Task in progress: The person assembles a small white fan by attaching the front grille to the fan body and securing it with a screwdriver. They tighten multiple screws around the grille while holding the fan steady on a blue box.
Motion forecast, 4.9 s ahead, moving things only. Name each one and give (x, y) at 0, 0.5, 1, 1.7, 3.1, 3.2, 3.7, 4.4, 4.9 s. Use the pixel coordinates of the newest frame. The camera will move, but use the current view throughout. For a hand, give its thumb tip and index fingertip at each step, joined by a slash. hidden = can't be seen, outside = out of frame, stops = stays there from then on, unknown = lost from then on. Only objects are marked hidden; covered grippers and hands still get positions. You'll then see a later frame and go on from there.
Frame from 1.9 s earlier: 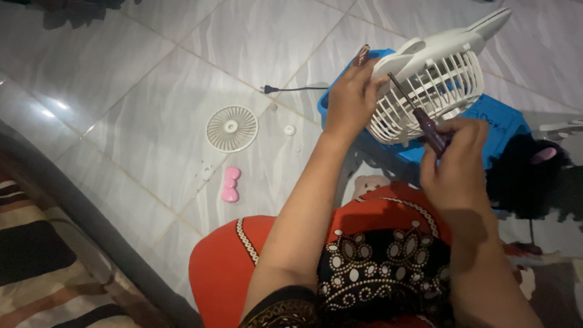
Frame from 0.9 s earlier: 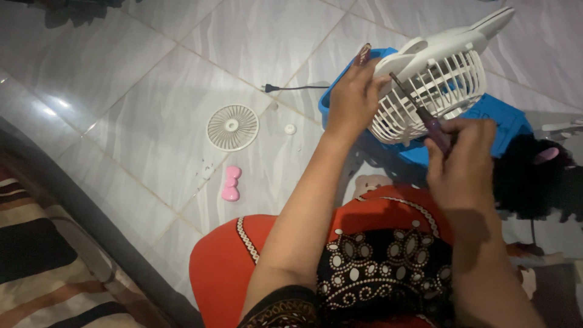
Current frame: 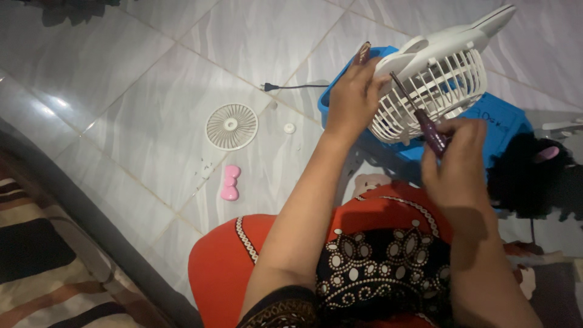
white plastic fan: (431, 79) (432, 78) (429, 78) (430, 80) (430, 80) (427, 78) (417, 82) (440, 92) (421, 93)
purple-handled screwdriver: (422, 116) (419, 114) (424, 111) (423, 114) (474, 116) (494, 98) (504, 89) (518, 84) (488, 77)
left hand: (382, 76)/(381, 59) (382, 76)/(379, 58) (380, 77)/(378, 59) (381, 78)/(379, 59) (386, 78)/(378, 57) (387, 82)/(376, 56) (356, 128)/(344, 100) (375, 118)/(361, 90) (374, 118)/(356, 93)
right hand: (425, 145)/(448, 126) (433, 131)/(447, 122) (433, 137)/(460, 116) (429, 139)/(458, 120) (473, 138)/(483, 119) (469, 123)/(479, 114) (465, 99)/(479, 100) (499, 98)/(463, 85) (479, 99)/(432, 103)

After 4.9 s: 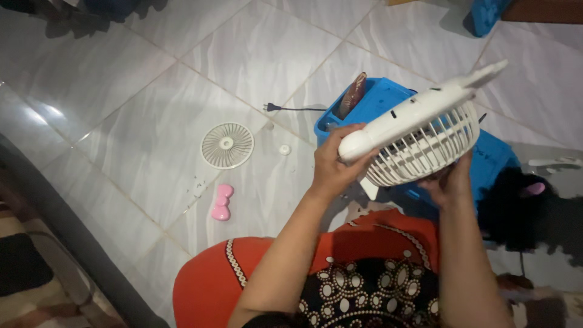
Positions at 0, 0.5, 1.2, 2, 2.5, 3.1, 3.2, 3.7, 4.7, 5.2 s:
white plastic fan: (419, 130) (400, 114) (401, 141) (408, 128) (402, 119) (403, 122) (403, 124) (408, 126) (406, 129) (391, 128)
purple-handled screwdriver: (481, 119) (456, 145) (419, 126) (452, 113) (430, 122) (420, 127) (421, 125) (421, 129) hidden hidden
left hand: (375, 153)/(359, 129) (361, 135)/(341, 120) (405, 148)/(382, 116) (396, 139)/(393, 105) (394, 141)/(391, 105) (388, 140)/(386, 108) (385, 141)/(382, 105) (383, 142)/(386, 110) (363, 134)/(362, 103) (200, 184)/(199, 182)
right hand: (473, 139)/(428, 138) (443, 144)/(426, 143) (409, 147)/(422, 114) (440, 123)/(444, 114) (402, 140)/(413, 110) (394, 140)/(408, 108) (397, 141)/(408, 109) (396, 139)/(405, 113) (460, 130)/(471, 111) unknown

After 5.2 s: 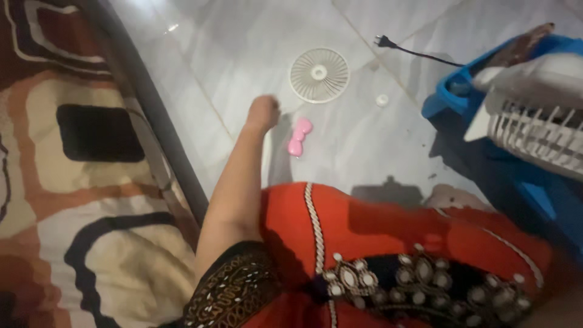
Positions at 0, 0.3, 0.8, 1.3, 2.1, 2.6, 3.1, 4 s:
white plastic fan: (555, 103) (536, 99) outside outside outside outside outside outside
left hand: (279, 109)/(279, 107) (278, 122)/(280, 118) (304, 96)/(302, 91) (577, 88)/(571, 75) (553, 90)/(547, 81) outside outside outside

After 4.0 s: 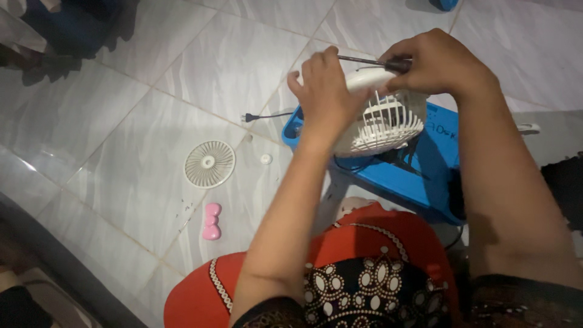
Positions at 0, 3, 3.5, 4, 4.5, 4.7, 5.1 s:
white plastic fan: (378, 111) hidden hidden (389, 68) (383, 78) (389, 108) (378, 116)
purple-handled screwdriver: (386, 64) (427, 123) (427, 123) (427, 123) (427, 123) (427, 123) (431, 164)
right hand: (387, 95)/(387, 63) (368, 155)/(364, 150) (370, 149)/(376, 151) (395, 147)/(390, 145) (403, 142)/(401, 143) (416, 183)/(408, 184) (454, 182)/(446, 180)

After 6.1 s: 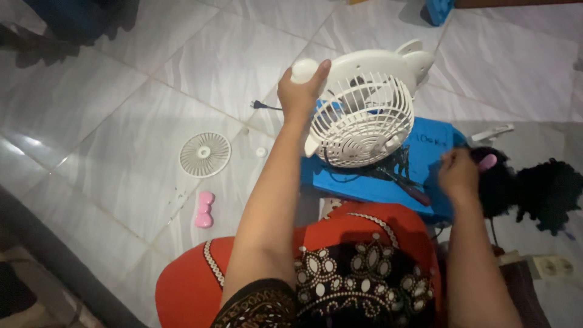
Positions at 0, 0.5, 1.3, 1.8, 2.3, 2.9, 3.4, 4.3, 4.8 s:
white plastic fan: (363, 109) (333, 110) (342, 105) (345, 103) (339, 96) (343, 98) (340, 99) (345, 102) (351, 104)
purple-handled screwdriver: (404, 185) (404, 185) (404, 185) (404, 185) (411, 154) (457, 134) (364, 68) (356, 77) (360, 92)
left hand: (328, 63)/(313, 70) (302, 70)/(287, 84) (309, 84)/(293, 80) (310, 88)/(291, 76) (298, 74)/(282, 70) (303, 78)/(289, 73) (310, 80)/(296, 73) (320, 84)/(305, 75) (329, 88)/(315, 77)
right hand: (445, 152)/(450, 154) (341, 55)/(344, 45) (337, 62)/(339, 51) (361, 39)/(364, 14) (413, 171)/(420, 153) (466, 143)/(468, 139) (383, 90)/(383, 78) (390, 98)/(394, 81) (394, 105)/(414, 63)

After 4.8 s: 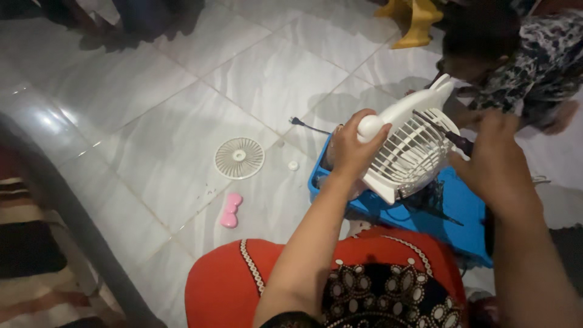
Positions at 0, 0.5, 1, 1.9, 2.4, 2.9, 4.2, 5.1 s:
white plastic fan: (407, 144) (406, 144) (406, 143) (408, 146) (422, 148) (422, 151) stops
purple-handled screwdriver: (454, 138) (451, 147) (449, 140) (474, 141) (501, 151) (498, 158) (501, 158) (496, 159)
left hand: (389, 126)/(375, 114) (393, 134)/(374, 115) (393, 136)/(372, 118) (390, 139)/(370, 122) (396, 145)/(377, 127) (396, 146)/(380, 128) (399, 151)/(381, 134) (403, 154)/(382, 137)
right hand: (451, 152)/(478, 118) (461, 153)/(483, 132) (475, 147)/(494, 125) (477, 158)/(501, 139) (480, 178)/(506, 163) (471, 186)/(499, 169) (486, 181)/(508, 166) (492, 182)/(504, 176)

